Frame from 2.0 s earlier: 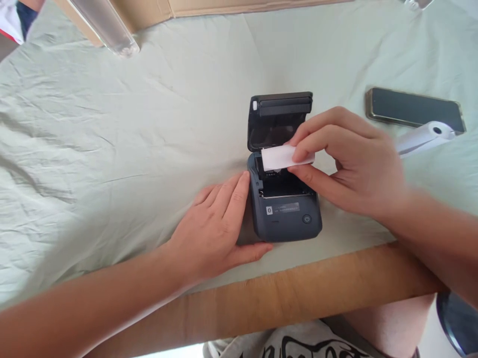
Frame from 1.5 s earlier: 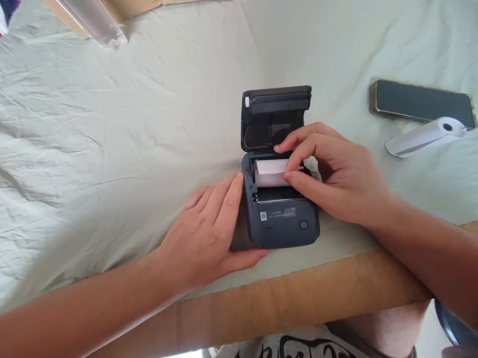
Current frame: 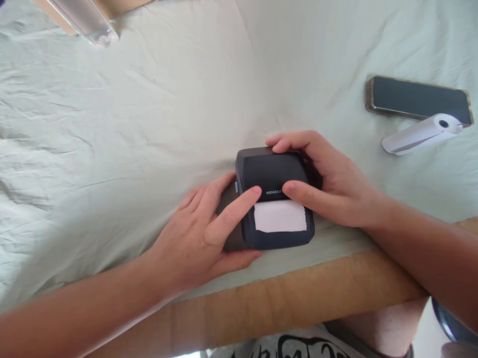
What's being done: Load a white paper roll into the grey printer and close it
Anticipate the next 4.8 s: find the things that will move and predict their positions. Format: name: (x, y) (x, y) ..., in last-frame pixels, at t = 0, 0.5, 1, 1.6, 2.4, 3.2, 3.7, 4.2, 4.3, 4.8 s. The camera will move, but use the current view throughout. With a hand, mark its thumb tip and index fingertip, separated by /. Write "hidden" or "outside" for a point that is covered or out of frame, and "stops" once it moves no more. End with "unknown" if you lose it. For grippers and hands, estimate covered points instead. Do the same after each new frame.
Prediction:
left hand: (256, 244)/(260, 194) (256, 241)/(258, 194) (262, 249)/(243, 164) (264, 244)/(248, 175) (261, 237)/(264, 172) (259, 247)/(252, 172) (251, 237)/(248, 175) (250, 233)/(252, 177) (252, 236)/(250, 178) (258, 242)/(248, 176)
right hand: (274, 187)/(265, 158) (273, 188)/(262, 163) (290, 157)/(292, 155) (290, 156)/(289, 155) (285, 161)/(287, 154) (280, 165)/(284, 147) (281, 164)/(282, 152) (280, 166)/(280, 147) (279, 174)/(278, 146) (274, 201)/(272, 151)

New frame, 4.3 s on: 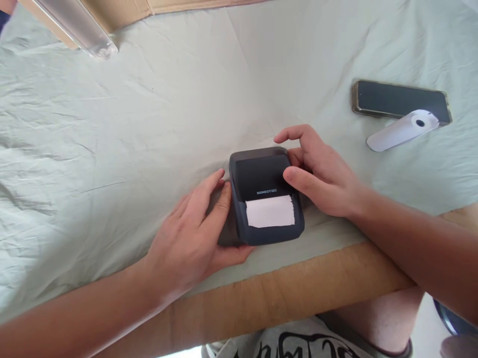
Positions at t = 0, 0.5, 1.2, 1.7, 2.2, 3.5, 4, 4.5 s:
white paper roll with wide black core: (270, 210) (270, 210) (270, 210) (264, 180) hidden (305, 144) stops
left hand: (247, 234)/(244, 178) (253, 239)/(241, 177) (243, 234)/(238, 182) (243, 234)/(235, 182) (244, 234)/(234, 184) (239, 233)/(241, 175) (240, 232)/(240, 177) (242, 232)/(237, 180)
right hand: (270, 173)/(270, 147) (267, 199)/(264, 153) (265, 171)/(279, 145) (271, 171)/(264, 172) unknown

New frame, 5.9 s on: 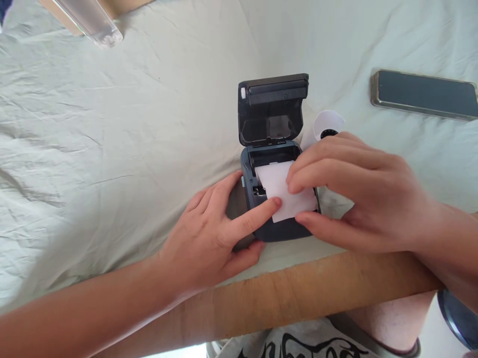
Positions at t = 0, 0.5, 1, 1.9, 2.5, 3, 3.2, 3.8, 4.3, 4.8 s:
white paper roll with narrow core: (282, 183) (284, 185) (287, 208) stops
left hand: (248, 225)/(274, 198) (244, 226)/(271, 214) (242, 224)/(269, 206) (247, 228)/(255, 165) (244, 228)/(260, 165) (241, 227)/(258, 166) (253, 228)/(262, 164) (259, 233)/(251, 169) (264, 237)/(252, 162) (259, 236)/(253, 166)
right hand: (287, 201)/(290, 200) (296, 139)/(281, 113) (298, 191)/(285, 179) (312, 194)/(343, 213) (317, 190)/(332, 202) (316, 192)/(330, 202) (315, 192)/(328, 201) (312, 191)/(325, 199) (306, 196)/(337, 208) (310, 179)/(348, 181)

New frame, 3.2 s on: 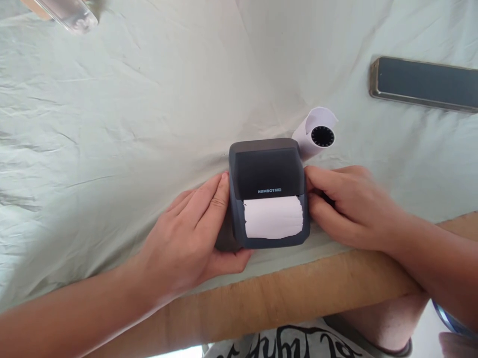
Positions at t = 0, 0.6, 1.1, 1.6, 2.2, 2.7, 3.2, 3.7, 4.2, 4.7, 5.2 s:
white paper roll with narrow core: (273, 216) (273, 216) (273, 216) (273, 216) (273, 216) (266, 181) (282, 167) (471, 74) (385, 119) (373, 120) (384, 117)
left hand: (241, 232)/(246, 167) (247, 237)/(238, 170) (251, 243)/(237, 163) (248, 239)/(239, 167) (252, 239)/(240, 167) (245, 238)/(240, 166) (248, 238)/(241, 166) (250, 244)/(241, 162) (251, 239)/(238, 163) stops
right hand: (306, 194)/(319, 204) (303, 193)/(317, 201) (296, 199)/(328, 212) (299, 181)/(339, 185) unknown

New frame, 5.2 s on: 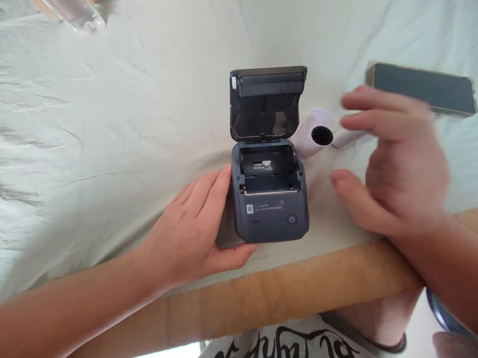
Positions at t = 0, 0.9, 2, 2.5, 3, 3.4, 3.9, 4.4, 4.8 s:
white paper roll with wide black core: (314, 134) (317, 154) (315, 155) (317, 153) (317, 151) (317, 149) (314, 153) (309, 165) (270, 157)
right hand: (321, 162)/(333, 119) (303, 172)/(290, 137) (303, 176)/(305, 130) (307, 173)/(293, 141) (308, 168)/(292, 149) (306, 165)/(291, 143) (300, 167)/(287, 142) (292, 171)/(304, 171) (263, 165)/(269, 165)

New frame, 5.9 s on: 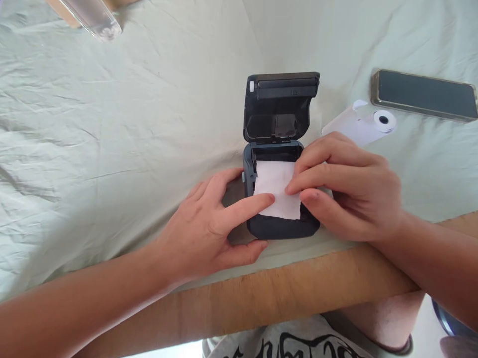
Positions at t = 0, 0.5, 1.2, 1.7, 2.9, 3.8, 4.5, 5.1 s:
white paper roll with wide black core: (276, 181) (276, 181) (278, 184) (279, 182) (278, 182) (280, 207) stops
left hand: (258, 235)/(271, 198) (259, 234)/(268, 207) (257, 231)/(273, 195) (258, 231)/(274, 198) (257, 233)/(272, 198) (255, 230)/(270, 181) stops
right hand: (289, 189)/(287, 200) (281, 188)/(279, 183) (275, 206)/(269, 183) (293, 164)/(293, 150) unknown

